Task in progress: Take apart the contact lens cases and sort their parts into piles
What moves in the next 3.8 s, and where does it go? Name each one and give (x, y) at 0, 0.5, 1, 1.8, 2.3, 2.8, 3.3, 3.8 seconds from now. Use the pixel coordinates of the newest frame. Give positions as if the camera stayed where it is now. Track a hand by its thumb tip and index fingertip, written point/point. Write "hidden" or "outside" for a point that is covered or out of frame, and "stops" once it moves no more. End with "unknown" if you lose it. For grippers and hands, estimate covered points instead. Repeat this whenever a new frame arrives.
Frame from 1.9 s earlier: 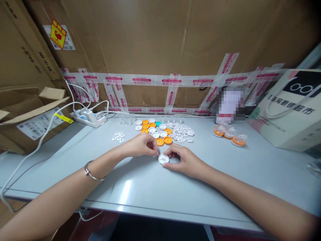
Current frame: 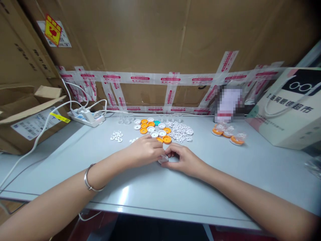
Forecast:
white plastic disc with centre hole: (164, 159) (166, 158) (166, 158) (163, 157) (162, 158) (162, 158) (166, 151) (172, 153)
left hand: (163, 156)/(160, 156) (164, 157)/(159, 159) (164, 157)/(160, 159) (162, 143)/(160, 145) (113, 124)/(112, 125) (108, 129)/(106, 130) (149, 133)/(150, 133) (160, 158)/(163, 159)
right hand: (163, 164)/(165, 159) (164, 163)/(166, 159) (164, 162)/(165, 158) (164, 163)/(163, 157) (164, 164)/(163, 158) (164, 164)/(162, 157) (167, 155)/(166, 147) (173, 157)/(169, 150)

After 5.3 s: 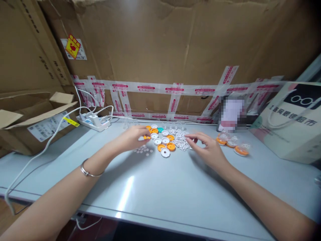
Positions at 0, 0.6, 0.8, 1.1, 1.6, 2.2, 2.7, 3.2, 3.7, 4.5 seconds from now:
white plastic disc with centre hole: (166, 153) (165, 140) (158, 141) stops
orange lens case base: (241, 152) (241, 152) (241, 152) (244, 151) (226, 158) (172, 160) stops
clear plastic lens case cap: (245, 147) (245, 147) (246, 146) (248, 145) (230, 152) (173, 155) (172, 157) (165, 149) (141, 118) hidden
left hand: (148, 140)/(150, 140) (160, 141)/(160, 142) (158, 135)/(158, 137) (161, 135)/(161, 135) (151, 138)/(154, 137) (167, 161)/(172, 153) (170, 165)/(180, 152) (170, 156)/(167, 149) (145, 122)/(144, 116) (160, 124)/(161, 118)
right hand: (187, 141)/(183, 140) (197, 133)/(193, 133) (222, 123)/(221, 123) (237, 136)/(248, 138) (222, 155)/(227, 153) (172, 163)/(172, 158) (171, 168)/(171, 164) (169, 169)/(168, 166) (171, 168)/(174, 166) (171, 168)/(171, 163)

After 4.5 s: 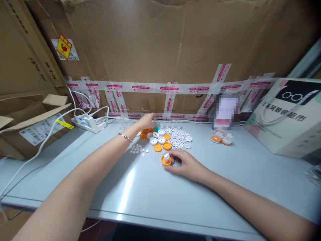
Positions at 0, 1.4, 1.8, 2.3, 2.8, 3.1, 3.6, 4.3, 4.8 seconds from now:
white perforated lens basket: (167, 157) (165, 156) (164, 153) (167, 157) (168, 160) (171, 162) (170, 163) (170, 158) (170, 157)
left hand: (155, 124)/(157, 117) (167, 159)/(171, 157) (164, 157)/(165, 151) (163, 159)/(165, 159) (161, 159)/(167, 160) (161, 164)/(171, 162) (161, 161)/(168, 164) (165, 158)/(170, 156) (165, 160)/(167, 155)
right hand: (166, 167)/(166, 162) (164, 168)/(166, 162) (168, 155)/(167, 147) (169, 156)/(164, 155) (170, 158)/(163, 156) (169, 157)/(164, 157) (168, 158)/(167, 159) (168, 155)/(174, 156) (166, 153)/(168, 153)

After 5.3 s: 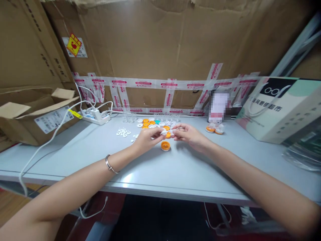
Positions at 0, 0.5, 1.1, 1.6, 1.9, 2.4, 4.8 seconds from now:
white perforated lens basket: (171, 133) (186, 132) (187, 128) hidden hidden hidden hidden
white perforated lens basket: (164, 133) (167, 135) (161, 133) (166, 135) (169, 136) (169, 137) (188, 130)
left hand: (164, 136)/(165, 135) (163, 136)/(167, 137) (157, 136)/(163, 133) (161, 137)/(165, 136) (164, 139)/(166, 138) (164, 138)/(166, 140) unknown
right hand: (174, 132)/(175, 130) (183, 132)/(184, 132) (187, 129)/(186, 128) (184, 125)/(182, 126) (169, 139)/(166, 136) (170, 138)/(168, 136) (187, 129)/(186, 130)

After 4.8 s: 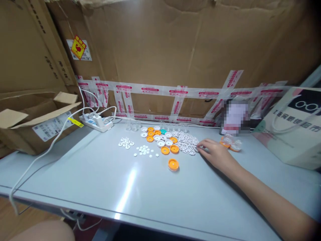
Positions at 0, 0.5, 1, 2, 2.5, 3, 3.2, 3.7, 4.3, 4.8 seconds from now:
orange lens case base: (173, 165) (172, 165) (172, 164) (171, 152) (151, 143) stops
right hand: (198, 147)/(197, 149) (172, 170)/(169, 163) (172, 170)/(169, 163) (170, 157)/(167, 150) (150, 148)/(151, 147) (163, 146)/(162, 146) (173, 166)/(171, 165) (171, 174)/(168, 166) stops

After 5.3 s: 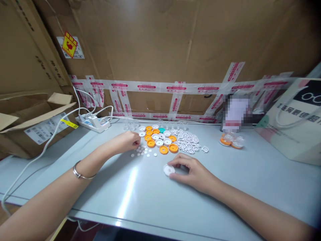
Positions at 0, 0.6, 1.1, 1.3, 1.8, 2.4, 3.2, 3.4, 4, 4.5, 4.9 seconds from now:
white plastic disc with centre hole: (169, 170) (169, 169) (167, 170) (167, 173) (170, 173) (170, 172) (172, 163) (182, 164) (179, 168) (176, 165) (141, 140)
left hand: (137, 145)/(138, 148) (172, 179)/(170, 167) (171, 179)/(167, 169) (172, 181)/(167, 170) (173, 182)/(170, 171) (165, 156)/(164, 157) (146, 157)/(143, 157) (154, 157)/(153, 157) (170, 172)/(172, 172) (167, 176)/(169, 177) (165, 181)/(167, 182)
right hand: (171, 176)/(167, 168) (172, 175)/(167, 168) (172, 170)/(170, 173) (174, 171)/(172, 173) (174, 169)/(175, 167) (172, 156)/(173, 158) (173, 169)/(172, 161) (183, 170)/(182, 162) (180, 175)/(180, 166) (178, 169)/(177, 162) (143, 144)/(144, 139)

